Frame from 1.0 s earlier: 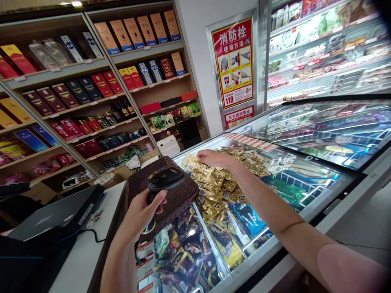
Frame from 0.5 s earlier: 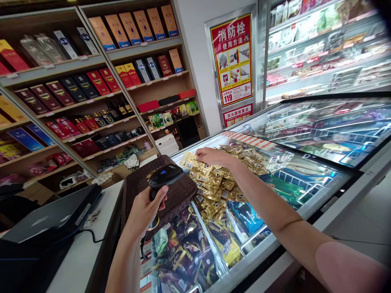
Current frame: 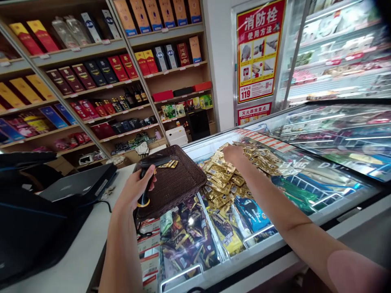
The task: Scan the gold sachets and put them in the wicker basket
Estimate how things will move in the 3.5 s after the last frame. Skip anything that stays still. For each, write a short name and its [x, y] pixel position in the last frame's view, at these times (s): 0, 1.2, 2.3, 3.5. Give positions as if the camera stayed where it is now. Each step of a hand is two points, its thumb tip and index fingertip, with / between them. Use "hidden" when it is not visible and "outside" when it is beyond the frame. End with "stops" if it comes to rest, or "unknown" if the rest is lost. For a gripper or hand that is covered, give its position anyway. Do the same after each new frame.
black barcode scanner: [148, 168] [130, 172] [164, 164] [173, 167]
gold sachet: [169, 164] hidden [201, 147] [201, 150]
left hand: [156, 167]/[155, 177] [136, 168]/[139, 178] [170, 169]/[166, 179] [178, 171]/[175, 180]

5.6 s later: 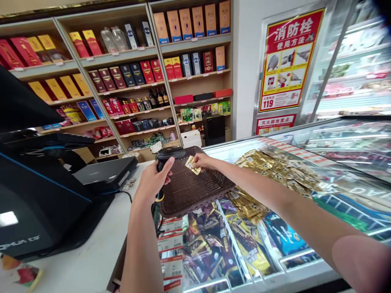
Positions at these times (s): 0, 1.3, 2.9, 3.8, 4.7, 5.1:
black barcode scanner: [167, 160] [201, 159] [246, 161] [311, 154] [311, 147] [307, 151]
brown wicker basket: [192, 181] [192, 181] [192, 181] [191, 175] [198, 174] [198, 174]
gold sachet: [193, 164] [232, 146] hidden hidden hidden hidden
left hand: [175, 159]/[171, 169] [207, 164]/[200, 175] [226, 166]/[224, 158] [197, 200]/[204, 185] [259, 180]/[243, 173] [270, 211]/[237, 180]
right hand: [193, 166]/[194, 163] [236, 150]/[238, 151] [243, 180]/[232, 168] [322, 161]/[292, 158] [314, 153]/[295, 150] [312, 158]/[295, 156]

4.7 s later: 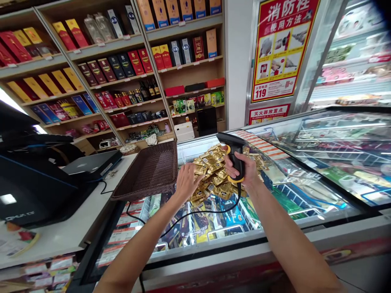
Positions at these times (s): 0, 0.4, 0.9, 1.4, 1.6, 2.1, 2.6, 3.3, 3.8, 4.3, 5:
black barcode scanner: [234, 149] [229, 153] [231, 150] [226, 157] [220, 159] [206, 168] [205, 169] [207, 166] [209, 168] [208, 165] [210, 161]
gold sachet: hidden hidden hidden [195, 159] [169, 156] [165, 156] [169, 157] [157, 158] [134, 180] [136, 182] [138, 183]
left hand: [205, 175]/[198, 169] [213, 200]/[198, 173] [211, 164]/[204, 170] [198, 166]/[196, 167] [175, 162]/[173, 163] [168, 159]/[167, 163] [170, 161]/[169, 163] [158, 162]/[157, 163] [137, 180]/[131, 178] [142, 175]/[139, 175] [193, 170]/[191, 166]
right hand: [234, 154]/[225, 151] [230, 159]/[222, 157] [232, 157]/[225, 153] [229, 163]/[218, 158] [219, 168]/[212, 161] [201, 181]/[206, 180] [202, 182]/[202, 179] [204, 178]/[208, 178] [204, 179]/[204, 174] [205, 178]/[207, 176] [207, 173]/[211, 177]

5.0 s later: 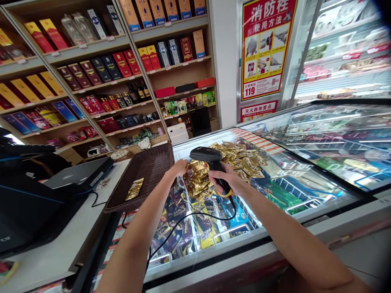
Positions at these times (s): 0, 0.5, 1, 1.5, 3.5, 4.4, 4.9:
black barcode scanner: [210, 161] [210, 163] [212, 161] [206, 168] [211, 164] [226, 150] [221, 154]
gold sachet: hidden hidden [196, 169] [170, 162] hidden [132, 189] [132, 189]
left hand: [191, 171]/[189, 168] [199, 173]/[190, 177] [201, 173]/[195, 168] [170, 159]/[166, 161] [151, 173]/[153, 172] [195, 162]/[193, 161] [180, 161]/[177, 160]
right hand: [208, 174]/[213, 177] [208, 176]/[212, 178] [210, 175]/[214, 177] [206, 184]/[207, 179] [209, 176]/[210, 175] [224, 157]/[222, 159] [219, 161]/[220, 165]

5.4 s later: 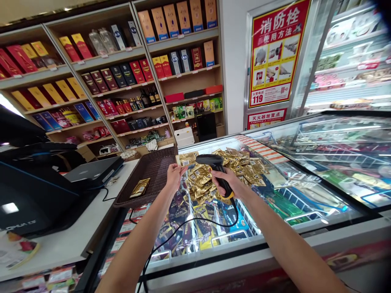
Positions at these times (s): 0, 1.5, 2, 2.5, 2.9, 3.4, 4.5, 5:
black barcode scanner: [214, 165] [214, 169] [217, 165] [220, 160] [219, 162] [211, 169] stops
gold sachet: [187, 160] [142, 186] [142, 187] [142, 187] [142, 187] [142, 187] hidden hidden
gold sachet: hidden hidden hidden [201, 166] [193, 160] [188, 165] [150, 179] [144, 186]
left hand: [181, 166]/[177, 166] [151, 172]/[148, 170] [190, 163]/[190, 164] [204, 167]/[197, 166] [192, 164]/[189, 163] [185, 169]/[184, 170] [154, 175]/[149, 172] [146, 184]/[146, 182]
right hand: [212, 173]/[214, 178] [212, 177]/[210, 177] [214, 172]/[214, 176] [218, 166]/[221, 175] [215, 169]/[217, 173] [211, 180]/[212, 181] [209, 183]/[214, 185] [210, 182]/[211, 182]

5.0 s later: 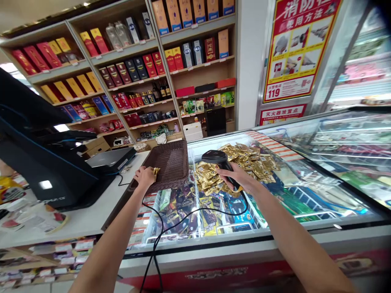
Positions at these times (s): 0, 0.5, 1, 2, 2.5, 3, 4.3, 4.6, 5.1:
black barcode scanner: [219, 162] [224, 160] [229, 155] [219, 160] [220, 160] [224, 156] [218, 161] stops
gold sachet: hidden hidden hidden [190, 152] [180, 161] [170, 170] stops
gold sachet: hidden hidden hidden hidden hidden hidden [187, 155] [188, 155] [163, 169]
left hand: [156, 172]/[156, 170] [207, 167]/[205, 165] [204, 159]/[201, 159] [179, 153]/[181, 154] unknown
right hand: [217, 172]/[219, 172] [220, 166]/[230, 173] [224, 159]/[230, 168] [217, 167]/[220, 174] [218, 167]/[223, 174] [222, 162]/[226, 171] [215, 170]/[223, 179] [216, 169]/[223, 179] [217, 170]/[221, 176]

